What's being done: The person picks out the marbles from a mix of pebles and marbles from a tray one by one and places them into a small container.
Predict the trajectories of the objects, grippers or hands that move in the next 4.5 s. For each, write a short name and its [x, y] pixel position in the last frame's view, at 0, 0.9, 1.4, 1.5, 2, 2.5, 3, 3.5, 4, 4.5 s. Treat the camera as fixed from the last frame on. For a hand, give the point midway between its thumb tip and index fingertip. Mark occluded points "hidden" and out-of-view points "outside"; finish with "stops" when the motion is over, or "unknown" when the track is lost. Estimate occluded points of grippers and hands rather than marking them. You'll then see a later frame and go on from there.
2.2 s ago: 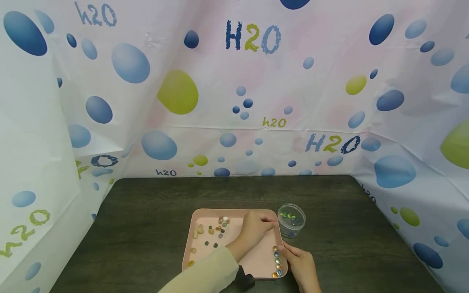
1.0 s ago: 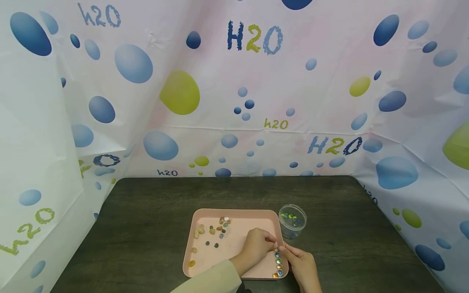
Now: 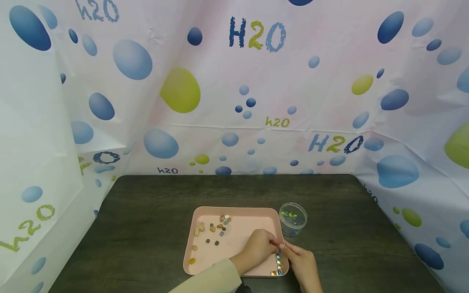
glass marble: [278, 248] [279, 242] [282, 217] [283, 216] [290, 208] [294, 206] hidden hidden hidden hidden
left hand: [280, 250] [281, 242] [284, 218] [285, 216] [293, 209] [296, 207] [297, 209] [296, 209] [286, 211] [281, 220]

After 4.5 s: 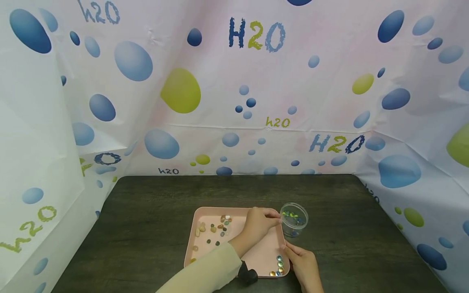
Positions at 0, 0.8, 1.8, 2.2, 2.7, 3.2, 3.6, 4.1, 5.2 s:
blue-green glass marble: [279, 258] [279, 258] [280, 259] [280, 257] [277, 235] [282, 218] [289, 210] [296, 207] hidden
left hand: [282, 220] [279, 250] [282, 261] [282, 261] [279, 237] [284, 220] [291, 211] [298, 208] [292, 207]

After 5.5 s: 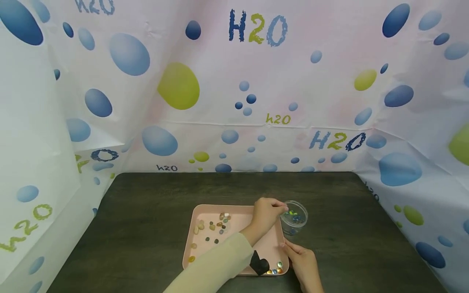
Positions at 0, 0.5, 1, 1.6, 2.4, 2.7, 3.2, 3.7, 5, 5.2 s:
green glass marble: [280, 264] [280, 264] [280, 264] [280, 264] [281, 266] [279, 256] [275, 239] [282, 213] hidden hidden
left hand: [288, 209] [281, 215] [276, 241] [279, 260] [284, 271] [283, 271] [275, 241] [284, 216] [294, 205] [294, 206]

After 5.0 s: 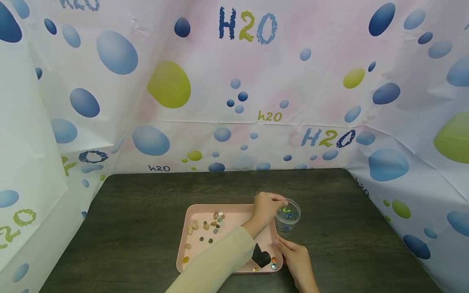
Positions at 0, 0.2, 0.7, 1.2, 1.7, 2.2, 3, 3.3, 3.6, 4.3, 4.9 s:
orange glass marble: [273, 260] [273, 260] [273, 260] [273, 260] [273, 260] [273, 260] [275, 266] [275, 262] [271, 246] [271, 209] [280, 203]
left hand: [287, 202] [287, 203] [282, 210] [272, 216] [271, 240] [274, 261] [277, 270] [277, 263] [272, 247] [271, 210] [281, 203]

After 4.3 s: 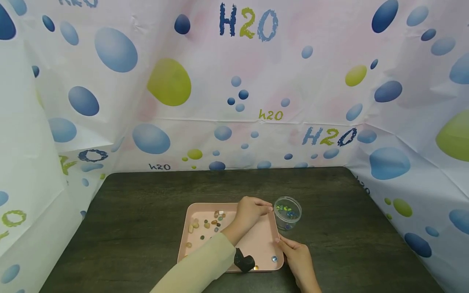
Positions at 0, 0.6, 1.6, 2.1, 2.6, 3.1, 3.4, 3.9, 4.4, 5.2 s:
orange glass marble: [272, 208] [280, 201] hidden hidden hidden hidden hidden hidden hidden hidden
left hand: [272, 208] [281, 201] [288, 201] [282, 204] [272, 213] [267, 233] [269, 244] [273, 257] [277, 265] [277, 261]

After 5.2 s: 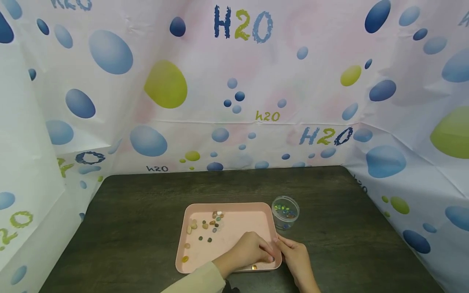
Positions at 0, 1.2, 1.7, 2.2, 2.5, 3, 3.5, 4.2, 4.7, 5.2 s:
light blue glass marble: [273, 259] [285, 199] [289, 196] hidden hidden hidden hidden hidden hidden hidden
left hand: [274, 261] [287, 199] [290, 197] [289, 199] [288, 198] [277, 204] [260, 213] [255, 247] [255, 265] [259, 268]

